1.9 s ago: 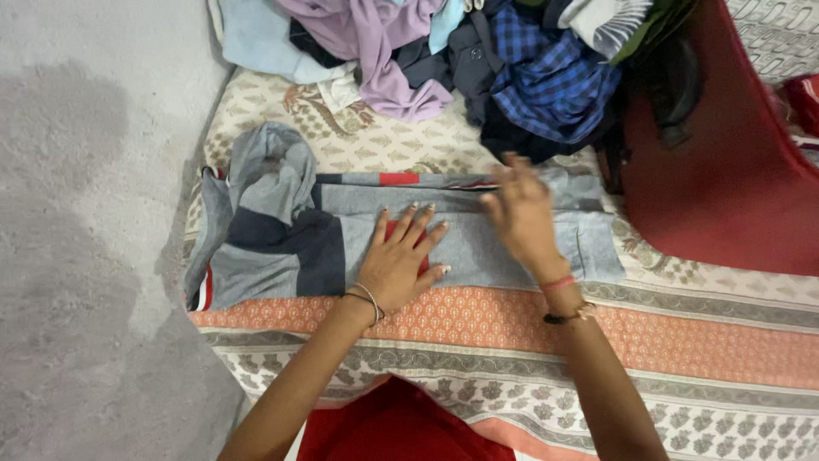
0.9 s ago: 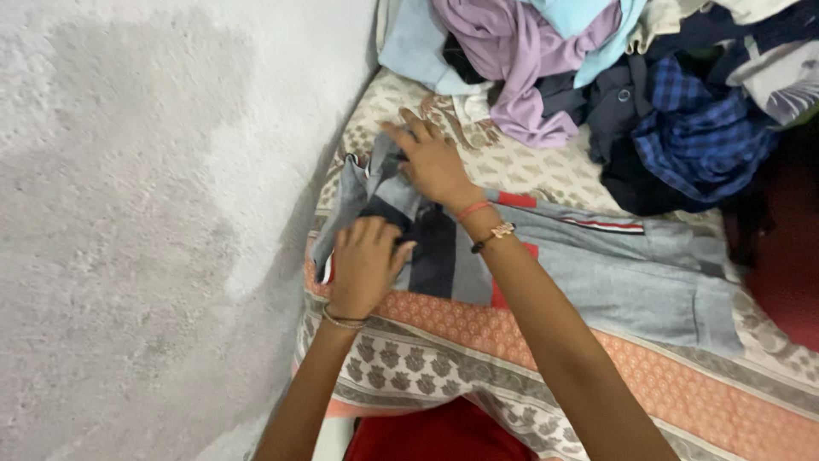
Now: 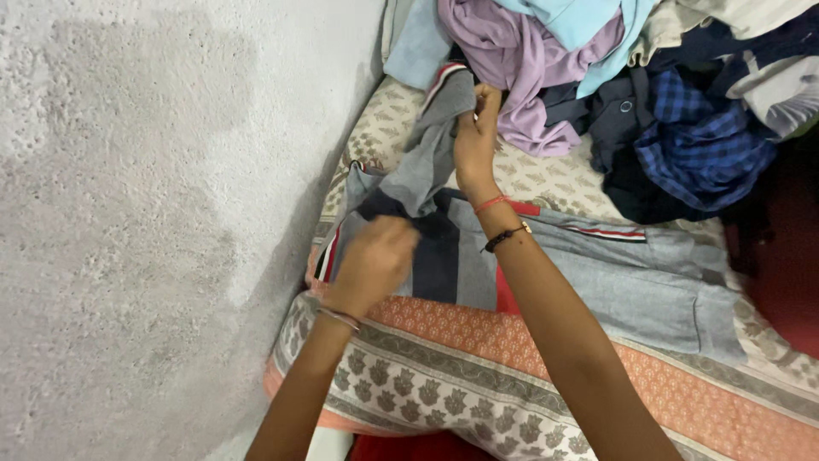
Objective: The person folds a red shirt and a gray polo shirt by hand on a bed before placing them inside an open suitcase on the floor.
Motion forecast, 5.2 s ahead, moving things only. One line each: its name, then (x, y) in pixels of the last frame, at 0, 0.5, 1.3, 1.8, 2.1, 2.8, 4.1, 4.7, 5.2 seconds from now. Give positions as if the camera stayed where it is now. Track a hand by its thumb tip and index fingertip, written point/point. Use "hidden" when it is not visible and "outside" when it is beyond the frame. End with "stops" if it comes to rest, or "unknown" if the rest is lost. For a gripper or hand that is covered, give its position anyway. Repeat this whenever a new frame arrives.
left hand: (406, 242)/(407, 234) (423, 255)/(427, 224) (406, 232)/(413, 219) (443, 242)/(431, 234) (450, 214)/(449, 202) (457, 205)/(434, 204) (385, 271)/(383, 244) (353, 263)/(362, 243) (470, 253)/(482, 223)
right hand: (465, 105)/(469, 92) (556, 230)/(543, 223) (632, 281)/(628, 281) (680, 291)/(679, 283) (637, 306)/(665, 311) (706, 295)/(716, 298) (459, 203)/(466, 203) (449, 203)/(458, 195) (429, 302)/(427, 270)

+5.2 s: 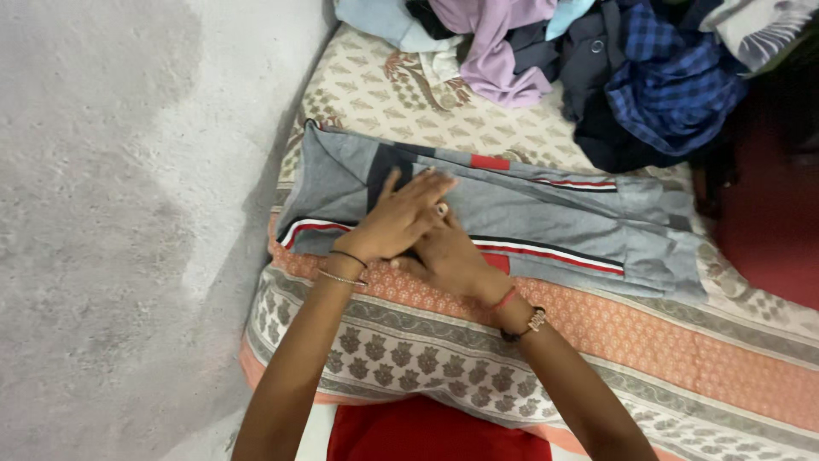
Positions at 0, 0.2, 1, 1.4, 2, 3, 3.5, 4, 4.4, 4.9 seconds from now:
gray long-sleeved shirt with red and navy stripes: (484, 218) (484, 218) (483, 211) (477, 212) (468, 211) stops
left hand: (438, 212)/(450, 180) (433, 209)/(449, 178) (490, 233)/(504, 191) (493, 246)/(502, 192) (539, 228)/(559, 223) (584, 270)/(606, 227) (596, 253)/(612, 211) (568, 219)/(564, 178) (566, 222)/(557, 175) (520, 211)/(507, 162)
right hand: (399, 266)/(395, 234) (418, 274)/(405, 250) (518, 241)/(524, 237) (556, 250)/(558, 249) (667, 244)/(678, 249) (571, 238)/(586, 202) (632, 219)/(672, 196) (610, 199)/(632, 177) (619, 195)/(647, 180) (561, 202)/(575, 175)

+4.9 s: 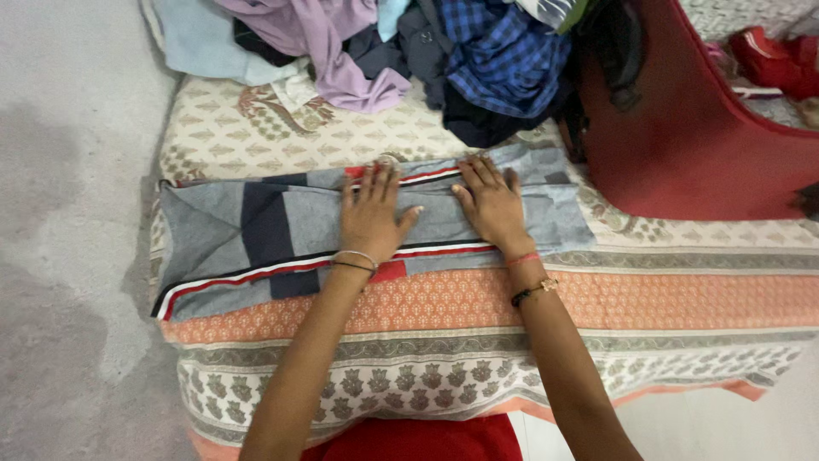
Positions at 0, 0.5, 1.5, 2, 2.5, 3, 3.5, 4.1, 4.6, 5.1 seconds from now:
gray long-sleeved shirt with red and navy stripes: (371, 224) (371, 224) (371, 224) (371, 224) (380, 221) (364, 223) (347, 229) (348, 227) (341, 234) (356, 220)
left hand: (419, 210)/(394, 167) (341, 204)/(314, 170) (288, 213)/(270, 180) (224, 209)/(198, 182) (182, 178)/(172, 188) (185, 206)/(152, 196) (179, 291)/(170, 275) (169, 289)/(157, 283) (155, 286)/(161, 265) (256, 276)/(225, 257)
right hand: (455, 190)/(461, 162) (445, 187)/(455, 160) (311, 241)/(283, 204) (268, 249)/(255, 210) stops

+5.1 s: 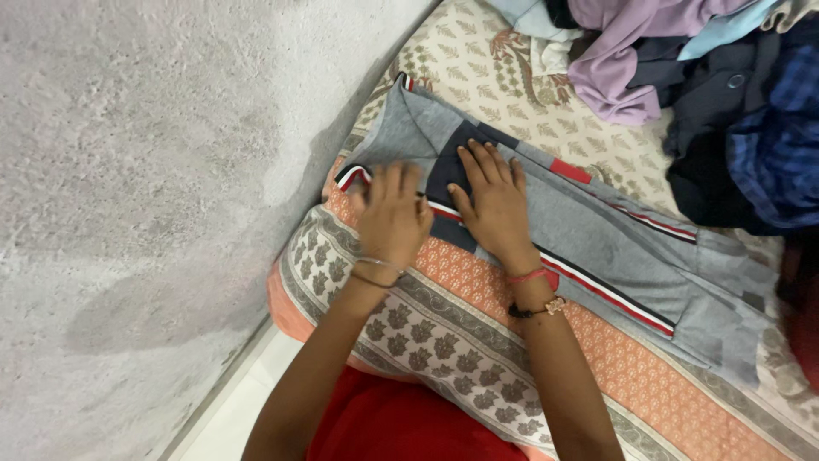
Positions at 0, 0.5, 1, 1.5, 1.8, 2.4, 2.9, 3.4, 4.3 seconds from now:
left hand: (425, 203)/(413, 170) (484, 173)/(495, 142) (437, 161)/(461, 128) (460, 164)/(476, 141) (511, 187)/(521, 157) (588, 239)/(607, 214) (594, 259)/(607, 225) (646, 286)/(665, 249) (649, 286)/(667, 250)
right hand: (451, 188)/(464, 148) (503, 173)/(501, 149) (515, 171)/(519, 171) (528, 173)/(527, 157) (527, 221)/(545, 184) (568, 250)/(584, 231) (714, 278)/(733, 272) (718, 270)/(730, 278) (746, 308)/(776, 305)

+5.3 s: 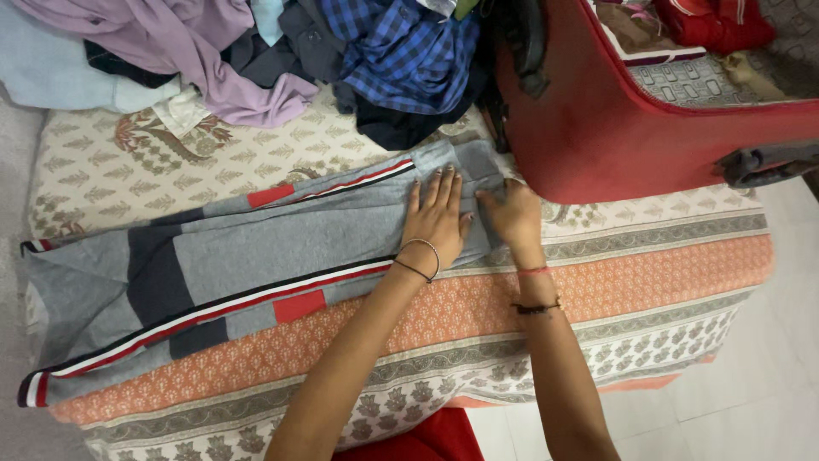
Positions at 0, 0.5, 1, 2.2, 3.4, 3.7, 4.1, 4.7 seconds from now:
gray long-sleeved shirt with red and navy stripes: (282, 254) (283, 252) (277, 257) (190, 259) (149, 271) (149, 271) (146, 280) (184, 261)
left hand: (468, 218)/(455, 175) (465, 208)/(450, 169) (466, 183)/(444, 150) (28, 273)/(103, 218) (139, 308)/(102, 261) (152, 306)/(93, 258) (155, 315)/(78, 260) (144, 240)/(107, 209)
right hand: (477, 192)/(499, 184) (496, 170)/(481, 171) (466, 193)/(463, 170) (96, 255)/(105, 205) (237, 317)/(201, 273) (287, 287)/(264, 258) (290, 308)/(285, 288) (264, 161)/(287, 173)

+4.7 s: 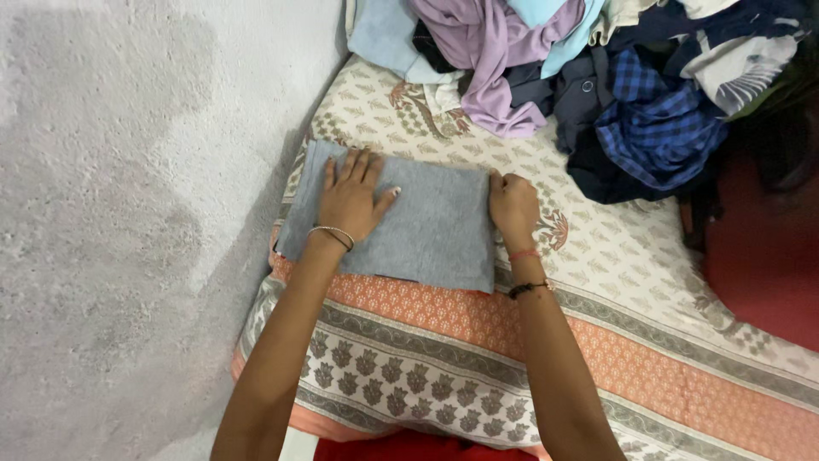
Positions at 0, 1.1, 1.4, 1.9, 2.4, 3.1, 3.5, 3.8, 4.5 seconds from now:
gray long-sleeved shirt with red and navy stripes: (393, 218) (385, 220) (385, 220) (385, 220) (385, 220) (385, 220) (390, 221) (389, 221) (446, 207)
left hand: (394, 189)/(377, 155) (451, 229)/(453, 198) (417, 207)/(412, 173) (343, 184)/(340, 152) (352, 210)/(344, 177) (357, 222)/(339, 176) (385, 218)/(369, 177) (416, 212)/(406, 182) (478, 180)/(478, 165)
right hand: (495, 171)/(501, 189) (459, 210)/(452, 188) (448, 209)/(446, 188) (439, 217)/(447, 185) (413, 221)/(429, 189) (446, 244)/(468, 204) (478, 222)/(487, 223) (478, 216)/(484, 206) (503, 174)/(516, 154)

